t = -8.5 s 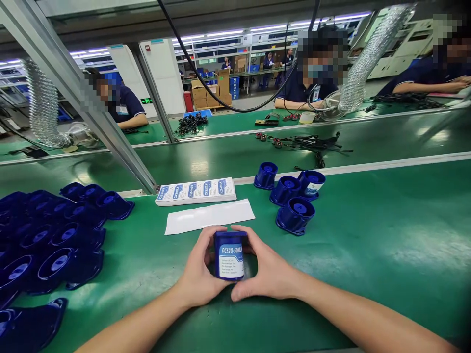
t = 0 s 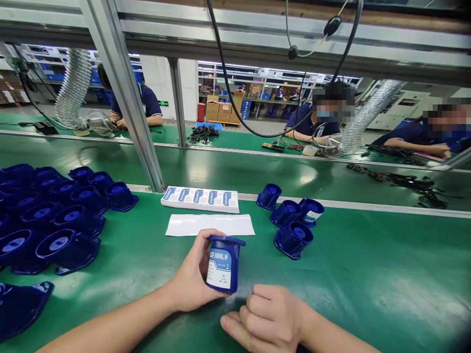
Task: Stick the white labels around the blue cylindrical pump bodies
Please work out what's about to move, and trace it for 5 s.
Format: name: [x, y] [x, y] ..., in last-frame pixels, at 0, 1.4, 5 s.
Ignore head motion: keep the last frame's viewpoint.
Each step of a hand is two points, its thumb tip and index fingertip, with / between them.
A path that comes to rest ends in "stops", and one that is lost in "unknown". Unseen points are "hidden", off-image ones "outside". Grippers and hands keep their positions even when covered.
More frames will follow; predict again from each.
blue pump body with white label: [223, 264] [224, 263] [273, 227]
left hand: [236, 297]/[223, 239] [226, 278]/[218, 239] unknown
right hand: [234, 322]/[223, 324] [234, 307]/[243, 317] unknown

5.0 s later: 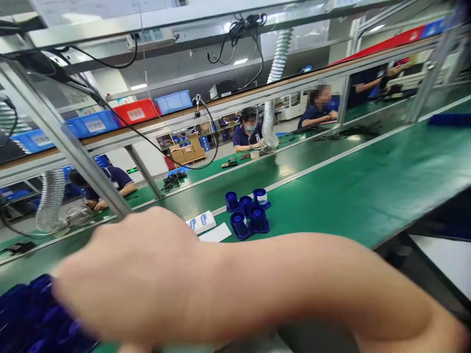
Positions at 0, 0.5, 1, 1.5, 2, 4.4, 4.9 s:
sheet of blue-and-white labels: [200, 222] [186, 231] [197, 224] [186, 228] [192, 247] [200, 271] [194, 274]

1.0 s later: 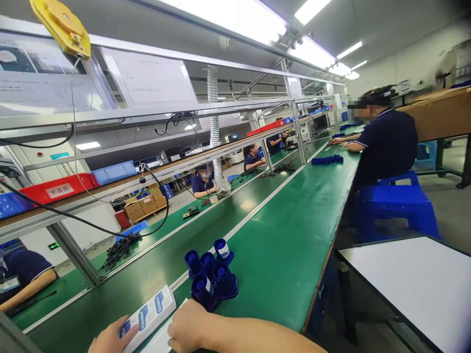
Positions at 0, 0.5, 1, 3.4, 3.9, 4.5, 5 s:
sheet of blue-and-white labels: [146, 317] [127, 333] outside outside outside outside outside
left hand: [135, 323]/[131, 322] [118, 322]/[123, 324] outside outside outside outside outside
right hand: [167, 350]/[177, 339] [160, 342]/[163, 328] outside [184, 351]/[186, 338] outside outside outside

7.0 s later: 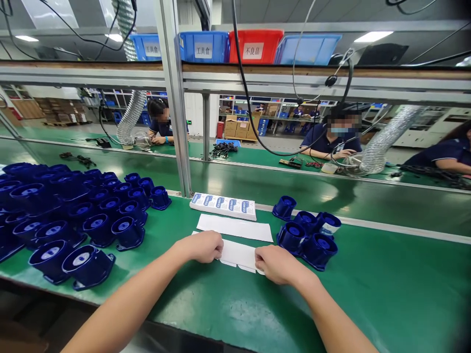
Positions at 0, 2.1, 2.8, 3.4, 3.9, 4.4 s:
sheet of blue-and-white labels: [232, 253] [226, 250] [237, 253] [240, 260] [264, 273] [236, 237]
single white label: hidden hidden hidden [202, 259] [210, 268] [213, 268]
left hand: [222, 258]/[216, 257] [202, 240]/[197, 237] [215, 250]/[207, 249] [228, 248]/[221, 253] [237, 254]/[232, 259] [219, 225]/[215, 226]
right hand: [263, 263]/[262, 268] [260, 260]/[261, 264] [261, 261]/[262, 259] [264, 228]/[264, 229] [226, 265]/[216, 261] [229, 270]/[220, 270]

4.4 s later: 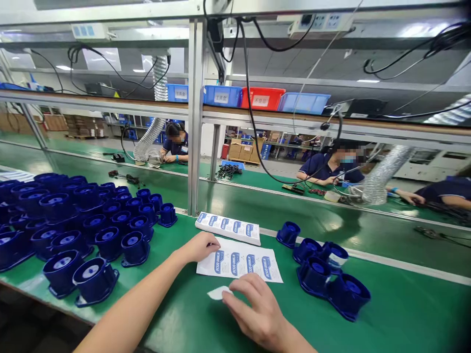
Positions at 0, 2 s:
sheet of blue-and-white labels: [239, 262] [251, 264]
blue pump body: [96, 281] [260, 318]
single white label: [219, 292] [289, 226]
left hand: [223, 247]/[219, 248] [269, 342]/[267, 288]
right hand: [235, 295]/[225, 294] [286, 262]/[291, 237]

